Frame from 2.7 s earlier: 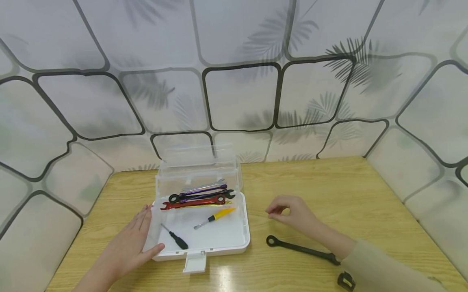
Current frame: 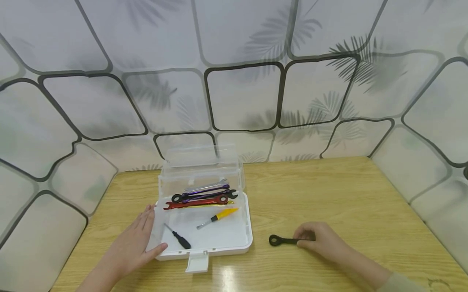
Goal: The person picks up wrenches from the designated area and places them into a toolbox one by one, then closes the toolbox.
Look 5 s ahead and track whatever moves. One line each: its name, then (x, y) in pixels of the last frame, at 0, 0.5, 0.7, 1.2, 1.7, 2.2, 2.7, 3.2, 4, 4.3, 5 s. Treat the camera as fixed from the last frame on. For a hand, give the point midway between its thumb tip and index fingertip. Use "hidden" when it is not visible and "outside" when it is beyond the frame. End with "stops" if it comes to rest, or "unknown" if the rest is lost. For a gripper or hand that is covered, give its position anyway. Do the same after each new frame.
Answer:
black combination wrench: (303, 241) (295, 228) (289, 221) (266, 206) (237, 192) (218, 186) (202, 187) stops
right hand: (294, 242) (287, 228) (283, 222) (261, 207) (234, 192) (213, 187) (198, 186) stops

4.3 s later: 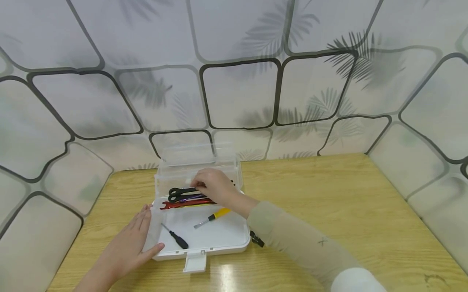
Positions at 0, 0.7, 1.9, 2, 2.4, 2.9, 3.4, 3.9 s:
right hand: (194, 187) (194, 185) (231, 159) (234, 158) (240, 162) (239, 167) (235, 169) (235, 169)

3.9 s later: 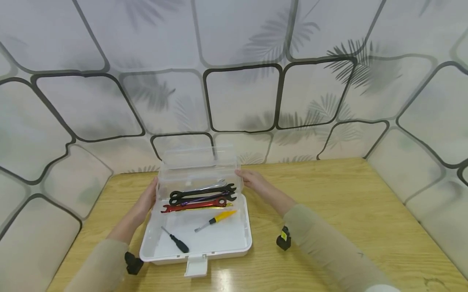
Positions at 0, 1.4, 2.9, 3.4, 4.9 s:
white toolbox with clear lid: (199, 208) (198, 207) (195, 213) (195, 218) (195, 223)
left hand: (160, 177) (159, 174) (143, 189) (138, 201) (157, 231)
right hand: (235, 172) (239, 167) (239, 183) (241, 198) (242, 229)

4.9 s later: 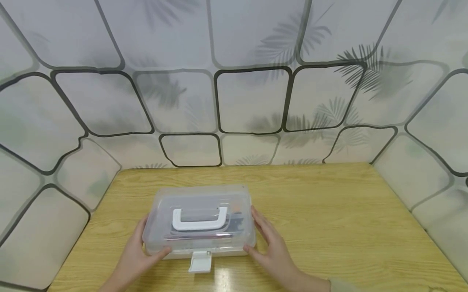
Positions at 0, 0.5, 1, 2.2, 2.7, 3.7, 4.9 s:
left hand: (163, 228) (162, 229) (163, 226) (191, 250) (190, 248) (190, 239) (193, 239)
right hand: (248, 229) (247, 228) (244, 232) (209, 251) (207, 249) (208, 239) (208, 238)

